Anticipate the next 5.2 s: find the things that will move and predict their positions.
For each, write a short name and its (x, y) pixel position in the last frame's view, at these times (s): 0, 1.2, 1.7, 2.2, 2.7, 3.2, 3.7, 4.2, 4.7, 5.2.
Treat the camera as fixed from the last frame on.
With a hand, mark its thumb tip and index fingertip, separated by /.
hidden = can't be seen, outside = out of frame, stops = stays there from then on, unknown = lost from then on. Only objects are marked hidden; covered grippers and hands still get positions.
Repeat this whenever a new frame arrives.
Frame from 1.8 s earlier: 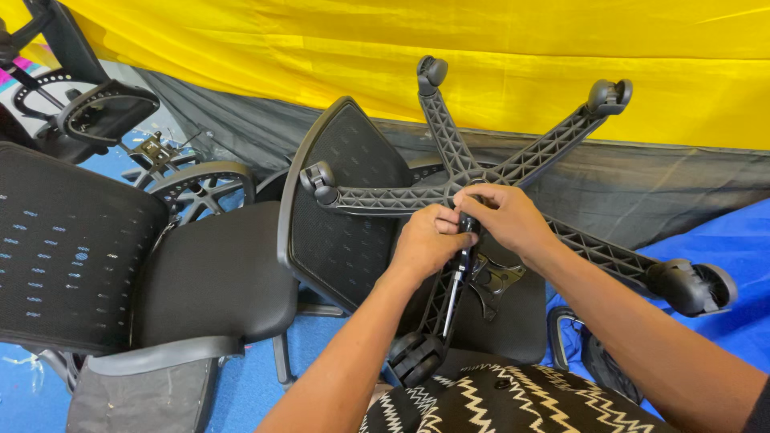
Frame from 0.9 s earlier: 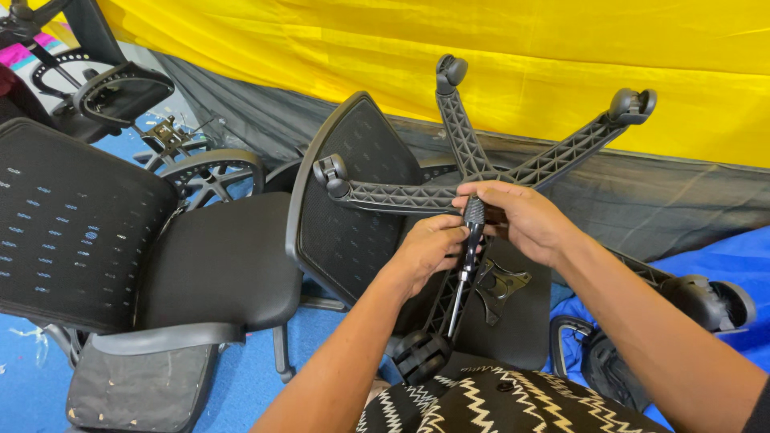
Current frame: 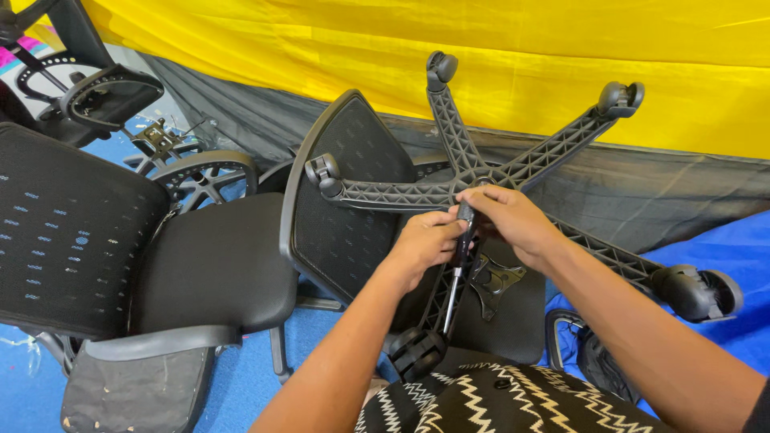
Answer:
left hand: (465, 224)/(470, 223) (468, 233)/(461, 227) (470, 227)/(471, 226) (457, 228)/(461, 228) (459, 227)/(465, 226) (461, 229)/(473, 230) (470, 229)/(467, 219) (471, 230)/(465, 228) (478, 231)/(473, 227) (479, 231)/(474, 234)
right hand: (469, 194)/(456, 201) (460, 201)/(450, 202) (459, 194)/(447, 197) (463, 193)/(450, 200) (473, 191)/(457, 195) (473, 194)/(455, 196) (459, 192)/(447, 196) (466, 191)/(459, 196) (462, 196)/(467, 194) (471, 207)/(474, 208)

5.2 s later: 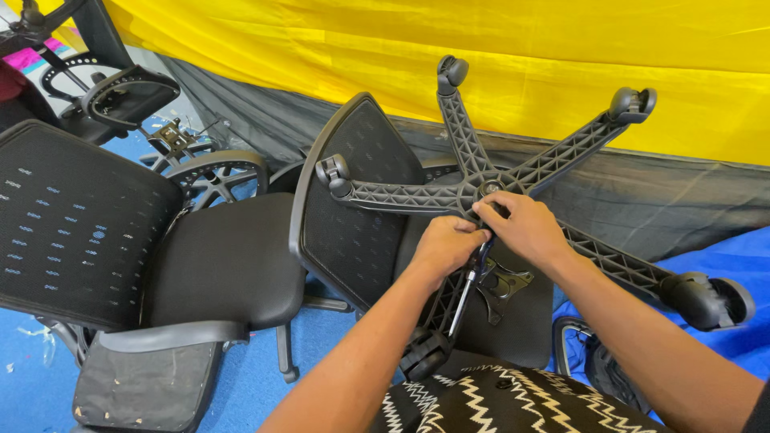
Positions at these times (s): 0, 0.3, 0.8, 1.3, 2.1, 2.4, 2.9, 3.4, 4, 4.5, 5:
left hand: (489, 235)/(485, 238) (481, 231)/(490, 235) (481, 224)/(483, 227) (472, 228)/(490, 231) (486, 238)/(473, 230) (471, 221)/(481, 229) (465, 228)/(483, 229) (482, 236)/(482, 232) (487, 241)/(483, 241) (495, 249)/(475, 239) (496, 249)/(476, 243)
right hand: (482, 210)/(486, 213) (485, 199)/(467, 203) (488, 195)/(469, 199) (485, 189)/(466, 195) (481, 198)/(476, 204) (488, 203)/(473, 199) (488, 199)/(471, 199) (478, 202)/(476, 207) (485, 210)/(491, 215) (481, 219)/(501, 217) (485, 217)/(504, 224)

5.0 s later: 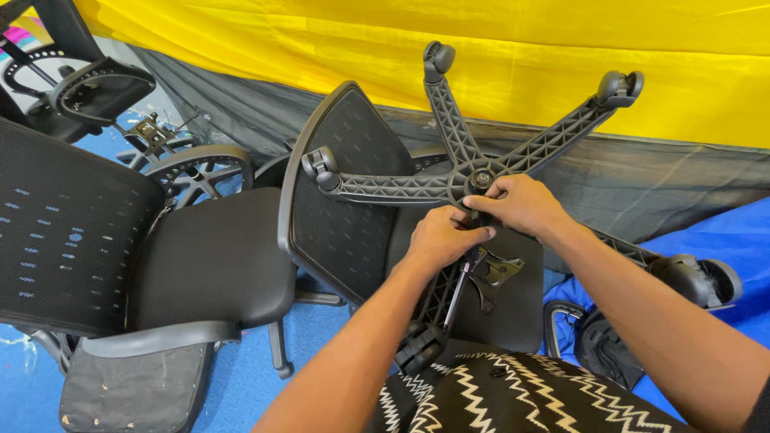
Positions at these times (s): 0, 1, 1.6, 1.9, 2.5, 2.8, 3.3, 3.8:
left hand: (486, 235)/(466, 231) (471, 222)/(475, 228) (478, 225)/(476, 236) (484, 229)/(468, 229) (481, 232)/(464, 227) (474, 223)/(469, 233) (477, 227)/(469, 237) (480, 229)/(469, 235)
right hand: (474, 204)/(493, 210) (479, 193)/(467, 194) (469, 199)/(455, 195) (473, 204)/(488, 211) (465, 202)/(486, 207) (479, 201)/(466, 198) (474, 195)/(463, 200) (459, 198)/(462, 208)

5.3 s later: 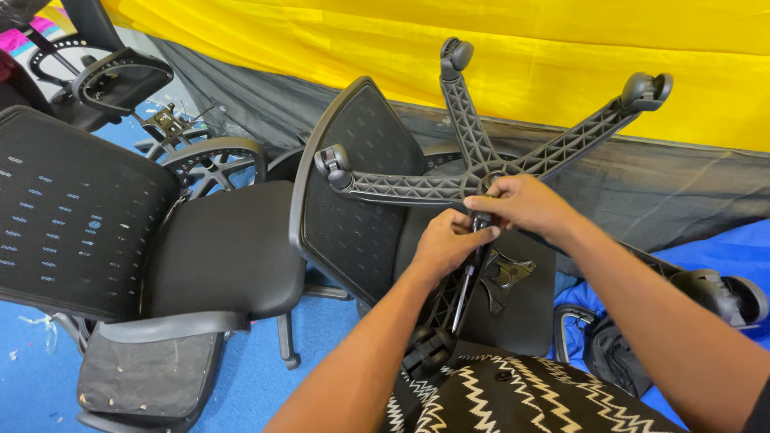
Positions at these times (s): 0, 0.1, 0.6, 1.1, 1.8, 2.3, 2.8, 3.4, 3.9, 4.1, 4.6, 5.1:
black-handled screwdriver: (472, 261) (474, 260) (473, 260) (474, 261) (468, 263) (467, 256) (471, 260) (469, 264) (470, 265) (481, 275) (493, 270) (502, 247)
left hand: (495, 231)/(476, 229) (492, 231)/(479, 235) (489, 229)/(471, 232) (494, 231)/(477, 233) (487, 237)/(475, 242) (471, 227)/(486, 224) (482, 240)/(489, 240) (482, 253)/(469, 240) (482, 250)/(470, 236) (496, 255)/(501, 247) (508, 264)/(505, 244) (521, 254)/(528, 242)
right hand: (471, 203)/(484, 211) (473, 204)/(486, 212) (472, 204)/(487, 209) (474, 199)/(479, 208) (463, 202)/(460, 200) (483, 182)/(462, 188) (483, 183)/(468, 192) (466, 197)/(461, 202) (478, 198)/(473, 200) (485, 204)/(490, 208) (501, 210)/(508, 204) (509, 205)/(521, 188)

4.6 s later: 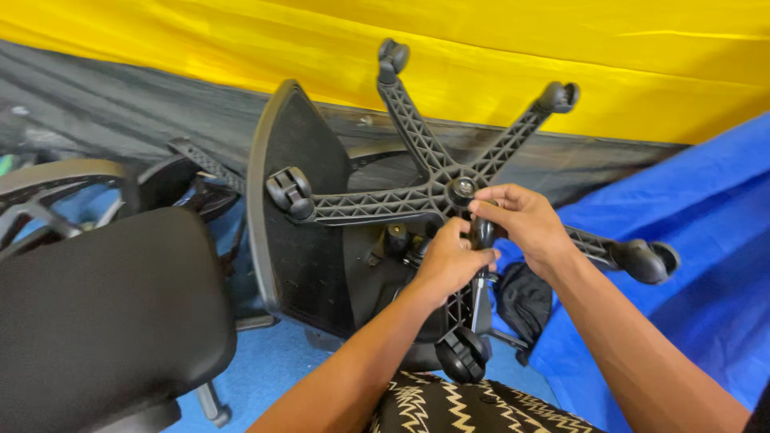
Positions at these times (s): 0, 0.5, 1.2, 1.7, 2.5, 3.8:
black-handled screwdriver: (481, 265) (500, 243) (528, 165) (500, 172) (496, 175) (455, 179)
left hand: (496, 256)/(481, 237) (521, 246)/(512, 232) (395, 222)/(383, 194) (399, 233)/(390, 211) (425, 271)/(407, 268) (400, 205)/(402, 204)
right hand: (479, 207)/(478, 199) (509, 205)/(504, 186) (564, 147)/(572, 119) (521, 162)/(535, 132) (515, 161)/(532, 138) (475, 167)/(482, 133)

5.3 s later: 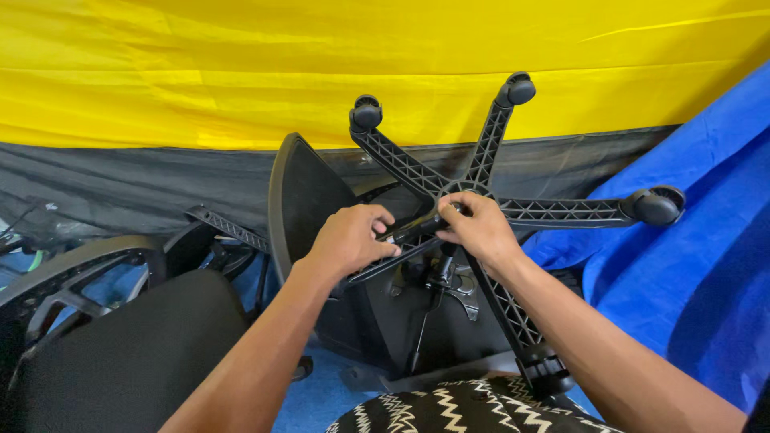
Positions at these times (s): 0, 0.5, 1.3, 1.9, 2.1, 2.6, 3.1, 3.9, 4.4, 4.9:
black-handled screwdriver: (403, 233) (399, 217) (401, 213) (412, 217) (405, 222) (401, 217) (400, 216) (389, 228) (402, 219) (403, 221)
left hand: (395, 255)/(389, 223) (408, 226)/(400, 198) (418, 214)/(399, 191) (426, 216)/(420, 204) (414, 234)/(402, 209) (408, 229)/(399, 206) (414, 218)/(408, 203) (396, 240)/(390, 221) (407, 230)/(398, 209) (406, 228)/(405, 212)
right hand: (442, 208)/(437, 208) (420, 189)/(424, 192) (420, 182)/(421, 195) (431, 203)/(423, 204) (430, 195)/(429, 204) (424, 189)/(424, 193) (420, 203)/(409, 189) (423, 194)/(421, 197) (422, 194)/(424, 203) (417, 200)/(410, 199)

